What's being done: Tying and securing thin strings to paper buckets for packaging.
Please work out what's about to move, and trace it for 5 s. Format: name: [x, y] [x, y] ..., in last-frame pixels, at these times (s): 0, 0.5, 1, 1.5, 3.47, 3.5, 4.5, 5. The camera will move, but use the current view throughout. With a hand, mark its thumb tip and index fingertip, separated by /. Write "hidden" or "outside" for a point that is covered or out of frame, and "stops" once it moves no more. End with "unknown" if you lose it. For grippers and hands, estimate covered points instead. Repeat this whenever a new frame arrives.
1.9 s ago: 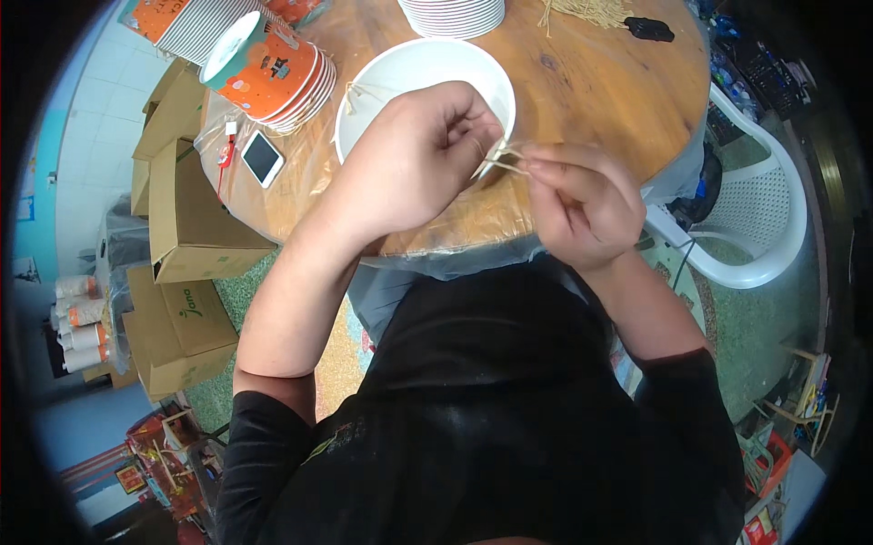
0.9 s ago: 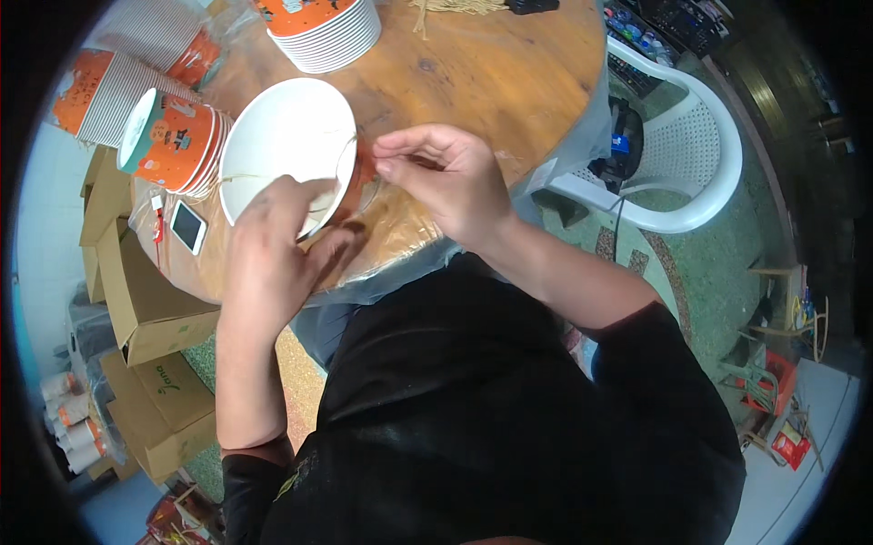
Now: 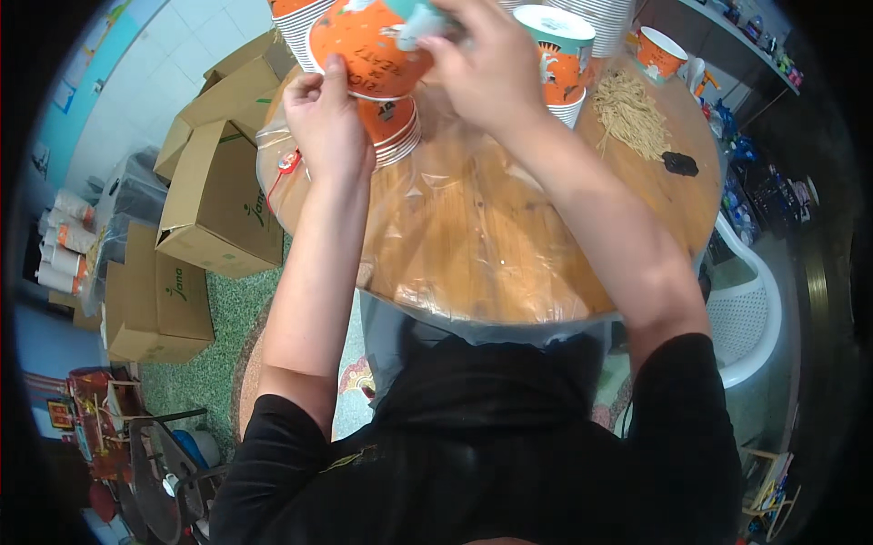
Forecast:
orange Halloween paper bucket: [379, 41] [362, 71] [369, 95] stops
orange Halloween paper bucket: [557, 54] [557, 54] [544, 51] [527, 66] [487, 189] stops
left hand: [329, 57]/[322, 68] [326, 144]/[337, 142] [424, 209]/[413, 181] [443, 226]/[437, 206] [476, 277]/[477, 252] [473, 282]/[472, 259] [484, 302]/[479, 295] [468, 281]/[466, 256]
right hand: [423, 45]/outside [337, 105]/[329, 87] [574, 40]/[612, 29] [514, 46]/[584, 24] [584, 184]/[588, 179] [571, 200]/[575, 195] [484, 316]/[493, 315] [503, 294]/[513, 293]

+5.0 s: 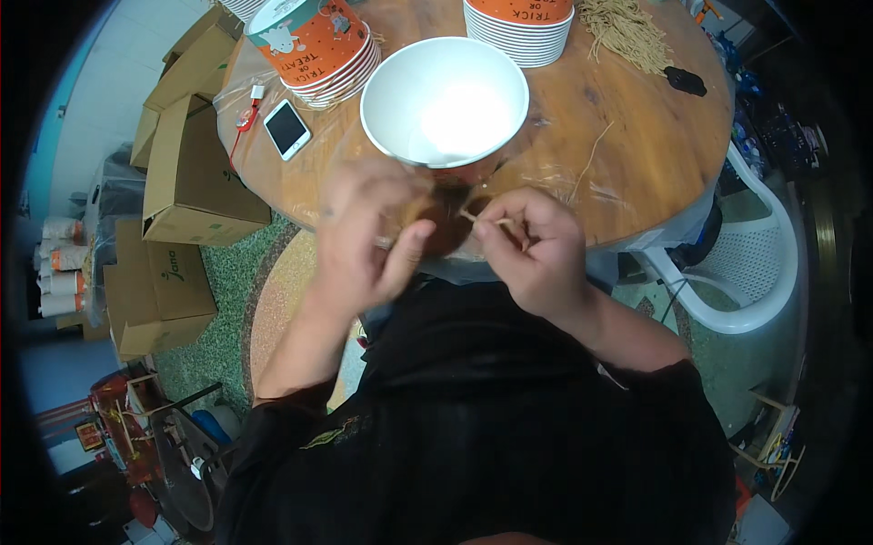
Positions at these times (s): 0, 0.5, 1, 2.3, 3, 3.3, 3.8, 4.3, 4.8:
orange Halloween paper bucket: [445, 106] [422, 115] [427, 109] [429, 103] [426, 103] [431, 102] [433, 108] [446, 119] [453, 116]
thin tan string: [570, 195] [580, 184] [579, 183] [580, 181] [586, 178] [572, 174] [482, 157] [497, 140] [500, 133]
left hand: [430, 217]/[422, 187] [445, 183]/[459, 150] [434, 165]/[455, 156] [437, 119]/[415, 119] [453, 154]/[448, 147] [449, 147]/[448, 139] [451, 153]/[457, 140] [470, 176]/[484, 149] [473, 170]/[471, 153]
right hand: [479, 227]/[492, 225] [486, 186]/[489, 177] [471, 180]/[473, 184] [453, 169]/[455, 171] [452, 169]/[449, 168] [466, 160]/[453, 167] [497, 155]/[497, 163] [500, 141]/[497, 132] [505, 139]/[499, 129]

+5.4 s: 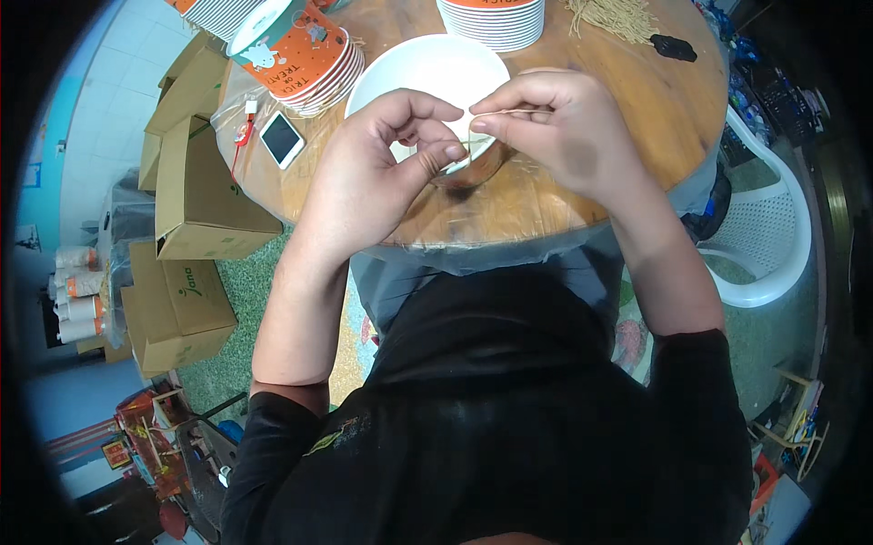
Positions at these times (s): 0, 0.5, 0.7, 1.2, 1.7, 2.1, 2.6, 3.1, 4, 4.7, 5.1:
thin tan string: [484, 114] [488, 111] [516, 91] [475, 131] [484, 133] [492, 134] [495, 129] [483, 130] [485, 134] [475, 143] [473, 133]
left hand: [462, 145]/[459, 130] [464, 141]/[462, 133] [457, 142]/[456, 142] [465, 139]/[460, 136] [472, 141]/[470, 125] [478, 180]/[480, 145] [477, 153]/[475, 139] [465, 175]/[456, 169] [489, 113]/[479, 99] [480, 98]/[478, 90] [481, 105]/[480, 94]
right hand: [482, 125]/[479, 113] [478, 126]/[475, 113] [476, 119]/[485, 81] [477, 166]/[483, 140] [483, 148]/[484, 149] [507, 135]/[491, 151] [504, 132]/[497, 120] [507, 109]/[502, 107] [480, 165]/[477, 157] [482, 148]/[485, 137] [473, 154]/[476, 147]

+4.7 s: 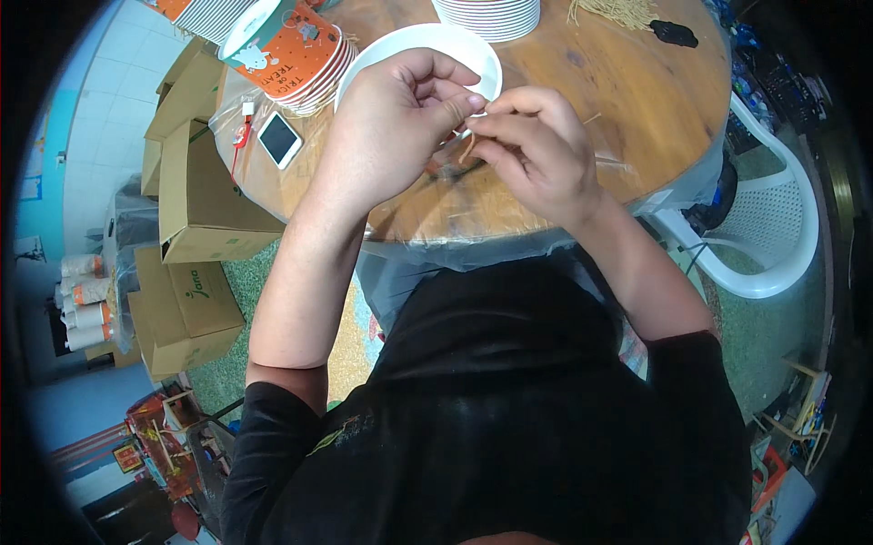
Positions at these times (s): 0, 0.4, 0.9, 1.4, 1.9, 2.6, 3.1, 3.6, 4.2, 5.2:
orange Halloween paper bucket: [421, 86] [423, 86] [426, 86] [421, 87] [420, 88] [420, 87] [414, 89] [414, 87] [420, 91] [423, 113]
thin tan string: [472, 136] [470, 126] [479, 107] [473, 108] [482, 111] [471, 124] [493, 112] [482, 101] [484, 163] [489, 143]
left hand: [475, 90]/[473, 82] [477, 97]/[475, 85] [466, 98]/[478, 79] [469, 109]/[477, 84] [467, 104]/[471, 109] [467, 102]/[476, 87] [464, 98]/[468, 82] [466, 102]/[476, 99] [466, 113]/[457, 107] [395, 191]/[381, 189]
right hand: [480, 141]/[482, 130] [470, 148]/[473, 140] [482, 120]/[485, 121] [478, 119]/[482, 120] [475, 114]/[480, 83] [484, 121]/[480, 114] [490, 113]/[504, 94] [484, 110]/[509, 117] [500, 200]/[528, 204] [584, 114]/[574, 98]

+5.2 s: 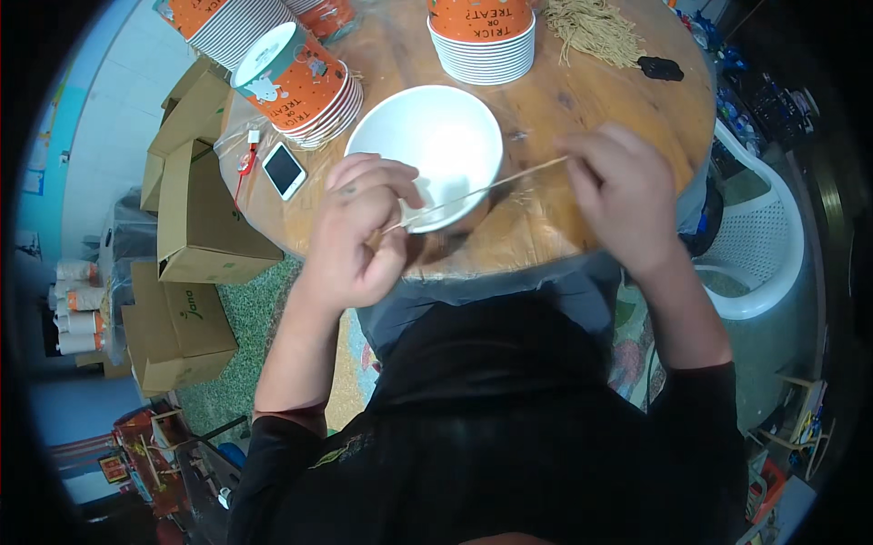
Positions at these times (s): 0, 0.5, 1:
orange Halloween paper bucket: [424, 158] [408, 153] [387, 149]
thin tan string: [484, 188] [458, 150] [459, 125]
left hand: [397, 230]/[385, 228] [387, 196]/[338, 146] [384, 233]/[390, 177]
right hand: [570, 159]/[562, 144] [577, 145]/[545, 156] [558, 139]/[533, 126]

